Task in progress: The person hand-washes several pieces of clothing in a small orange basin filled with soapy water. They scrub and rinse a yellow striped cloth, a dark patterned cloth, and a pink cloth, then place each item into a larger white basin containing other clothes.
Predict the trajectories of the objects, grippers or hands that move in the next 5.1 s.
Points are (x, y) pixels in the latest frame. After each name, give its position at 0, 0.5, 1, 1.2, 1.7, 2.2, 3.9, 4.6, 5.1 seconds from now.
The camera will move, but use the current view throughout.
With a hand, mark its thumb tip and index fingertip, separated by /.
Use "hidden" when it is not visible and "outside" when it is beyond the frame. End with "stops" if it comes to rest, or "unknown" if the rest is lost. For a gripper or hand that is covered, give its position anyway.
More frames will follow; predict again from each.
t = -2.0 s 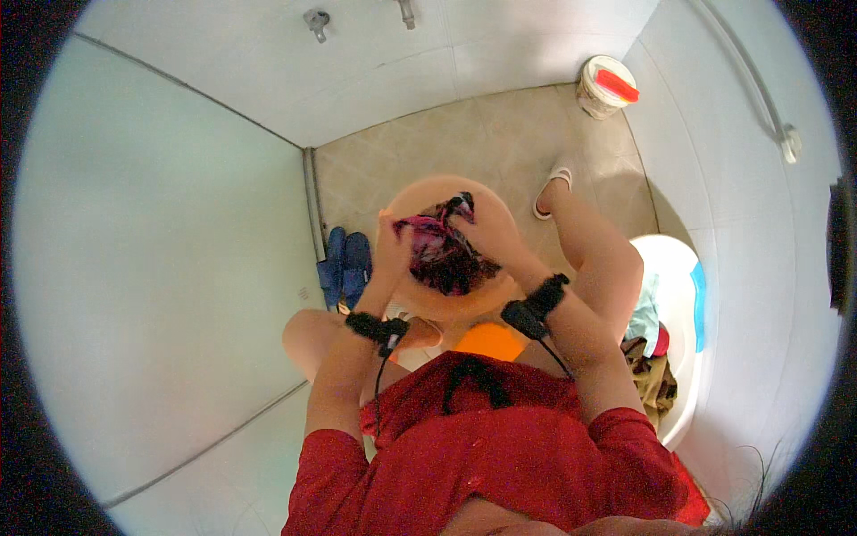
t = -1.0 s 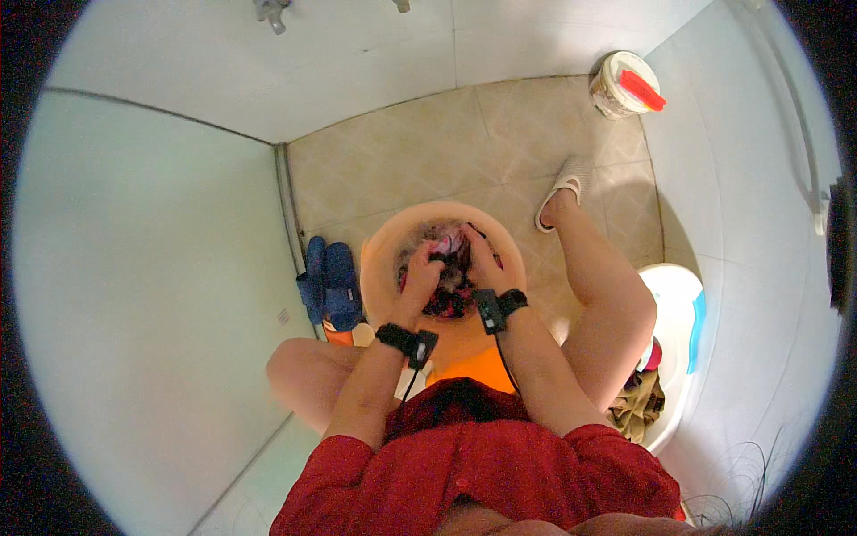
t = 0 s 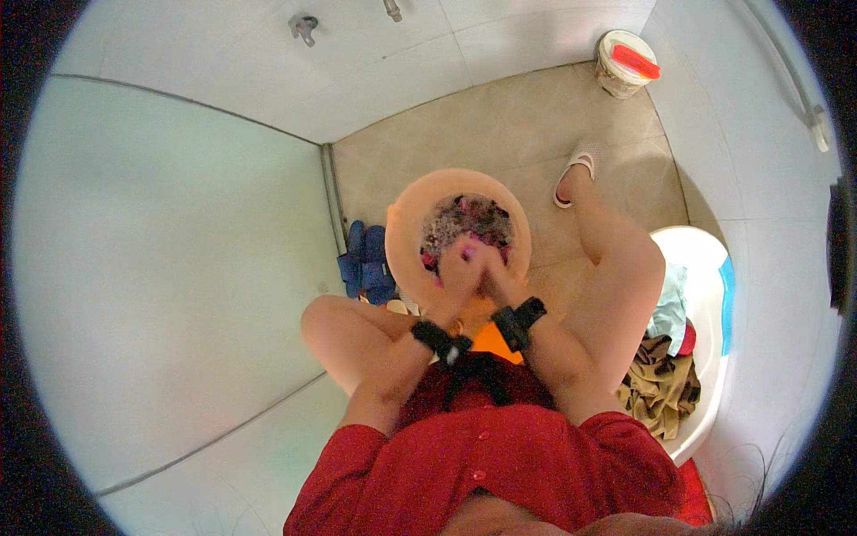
black and pink patterned cloth: (467, 248) (470, 254) (429, 254) (394, 250) (465, 256) (448, 265) (395, 265) (446, 264) (449, 267)
left hand: (481, 248)/(473, 249) (490, 261)/(484, 264) (413, 250)/(415, 241) (327, 238)/(337, 216) (468, 247)/(458, 234) (454, 235)/(443, 225) (367, 255)/(363, 242) (446, 236)/(435, 237) (449, 238)/(440, 235)
right hand: (477, 240)/(463, 242) (481, 238)/(470, 244) (449, 257)/(443, 240) (458, 267)/(465, 248) (460, 241)/(461, 237) (451, 257)/(448, 255) (432, 280)/(436, 253) (441, 255)/(447, 254) (452, 258)/(446, 264)

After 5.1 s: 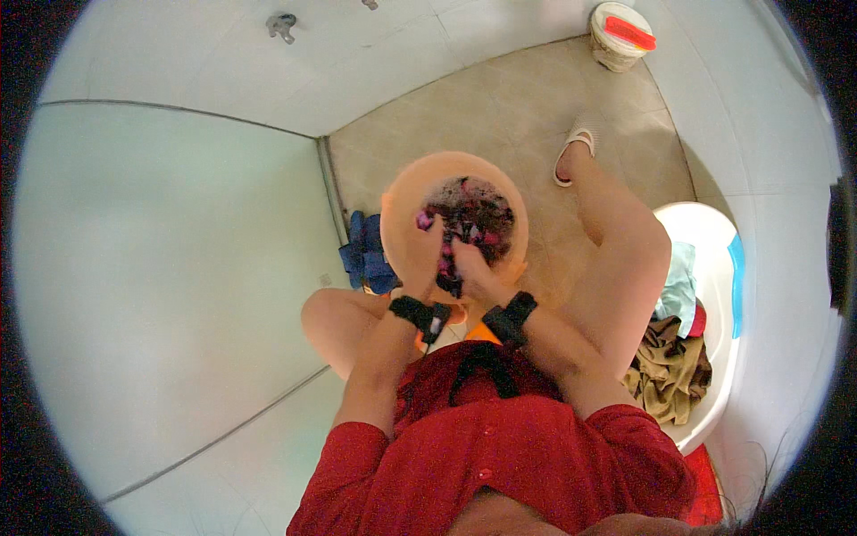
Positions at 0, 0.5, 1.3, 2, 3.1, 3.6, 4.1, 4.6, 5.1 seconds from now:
black and pink patterned cloth: (450, 249) (446, 235) (463, 246) (461, 231) (453, 234) (438, 232) (461, 229) stops
left hand: (448, 219)/(439, 217) (419, 200)/(410, 192) (456, 215)/(450, 207) (452, 208)/(444, 201) (471, 229)/(460, 232) (428, 213)/(422, 211) (447, 253)/(446, 234) (478, 246)/(470, 241) (467, 231)/(463, 240)
right hand: (454, 240)/(448, 247) (460, 208)/(459, 211) (464, 208)/(474, 204) (462, 225)/(458, 224) (465, 213)/(456, 215) (435, 246)/(445, 210) (458, 218)/(447, 203) (471, 206)/(462, 210) (467, 211)/(460, 227)

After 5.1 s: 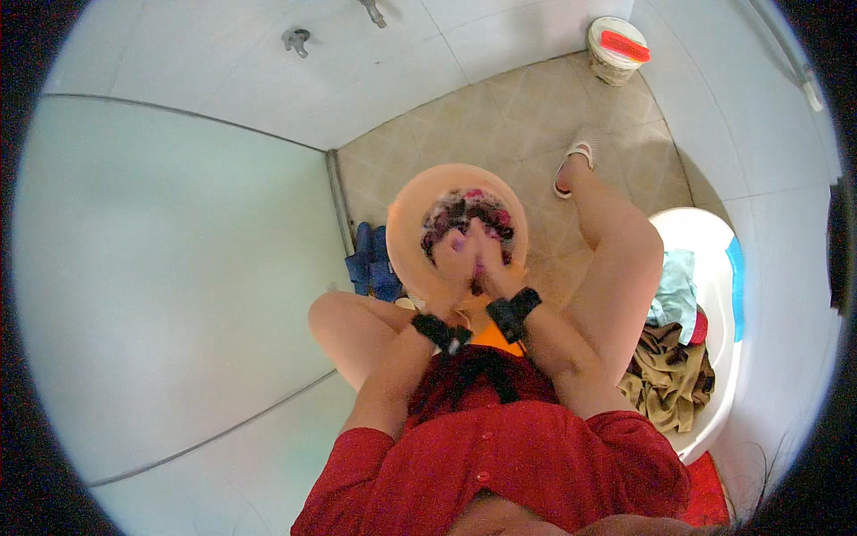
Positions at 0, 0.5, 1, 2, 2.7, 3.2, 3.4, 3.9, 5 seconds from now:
black and pink patterned cloth: (465, 239) (461, 248) (441, 238) (466, 242) (467, 251) (466, 244) (469, 257) (475, 236) (464, 232)
left hand: (471, 239)/(466, 248) (446, 227)/(441, 238) (436, 229)/(430, 213) (490, 259)/(480, 250) (470, 228)/(460, 228) (492, 244)/(483, 243) (465, 224)/(458, 222) (468, 253)/(474, 228) (494, 245)/(486, 247)
right hand: (471, 221)/(464, 237) (447, 233)/(447, 246) (428, 249)/(433, 237) (481, 218)/(476, 220) (471, 241)/(462, 241) (488, 236)/(484, 231) (473, 237)/(465, 243) (486, 229)/(493, 220) (487, 199)/(478, 196)

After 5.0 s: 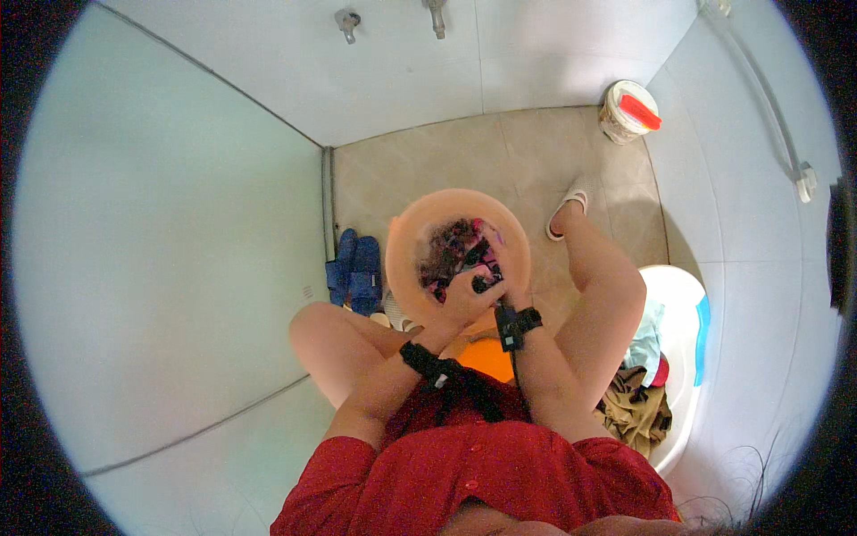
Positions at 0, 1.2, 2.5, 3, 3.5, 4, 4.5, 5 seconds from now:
black and pink patterned cloth: (466, 261) (464, 273) (425, 255) (461, 278) (445, 278) (456, 262) (458, 272) (454, 255)
left hand: (495, 280)/(486, 280) (473, 264)/(463, 264) (383, 239)/(376, 225) (477, 263)/(466, 263) (433, 257)/(425, 235) (447, 266)/(444, 245) (455, 280)/(456, 275) (450, 264)/(443, 241)
right hand: (493, 233)/(482, 228) (464, 266)/(458, 263) (469, 265)/(466, 249) (470, 263)/(461, 270) (459, 253)/(454, 253) (465, 251)/(467, 246) (466, 265)/(466, 266) (468, 246)/(458, 237)

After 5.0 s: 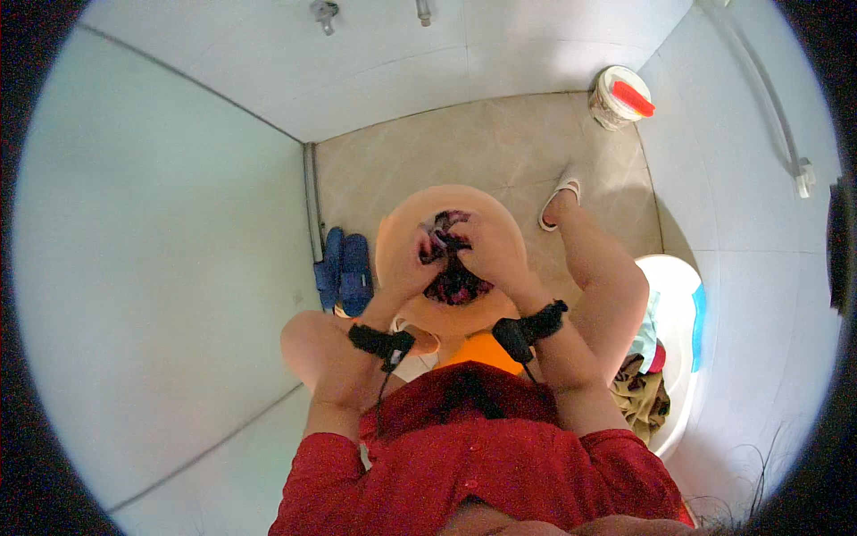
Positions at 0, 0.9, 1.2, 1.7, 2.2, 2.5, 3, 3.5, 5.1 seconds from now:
black and pink patterned cloth: (449, 255) (452, 246) (446, 239) (451, 248) (471, 264) (457, 258) (393, 260) (447, 267) (458, 270)
left hand: (445, 264)/(436, 240) (455, 281)/(460, 273) (453, 279)/(457, 272) (387, 252)/(379, 230) (444, 263)/(444, 250) (427, 253)/(431, 242) (343, 292)/(326, 262) (411, 258)/(445, 256) (477, 297)/(464, 275)
right hand: (463, 246)/(453, 236) (495, 230)/(497, 216) (500, 226)/(503, 218) (493, 212)/(491, 209) (501, 206)/(500, 204) (479, 253)/(484, 228) (440, 249)/(447, 226) (447, 287)/(443, 259) (451, 243)/(450, 236)

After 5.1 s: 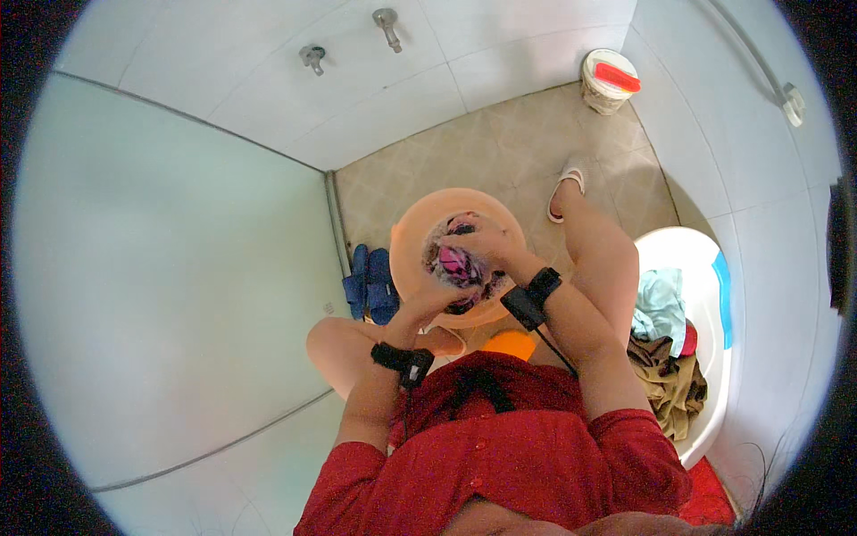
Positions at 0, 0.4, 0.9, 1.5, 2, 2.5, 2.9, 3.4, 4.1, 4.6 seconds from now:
black and pink patterned cloth: (459, 267) (462, 269) (428, 251) (458, 273) (453, 295) (408, 258) (722, 387) (695, 495) (630, 493) hidden
left hand: (478, 289)/(469, 272) (477, 288)/(450, 255) (429, 254)/(390, 239) (473, 317)/(474, 307) (461, 339)/(474, 333) (379, 256)/(373, 242) (437, 218)/(443, 210) (436, 232)/(435, 237) (446, 254)/(445, 258) (473, 272)/(473, 237)
right hand: (447, 242)/(449, 236) (446, 248)/(453, 237) (448, 224)/(446, 223) (428, 266)/(425, 268) (430, 284)/(434, 284) (418, 258)/(421, 236) (756, 330)/(758, 307) (713, 495)/(711, 502) (650, 471)/(653, 472) (541, 244)/(552, 239)

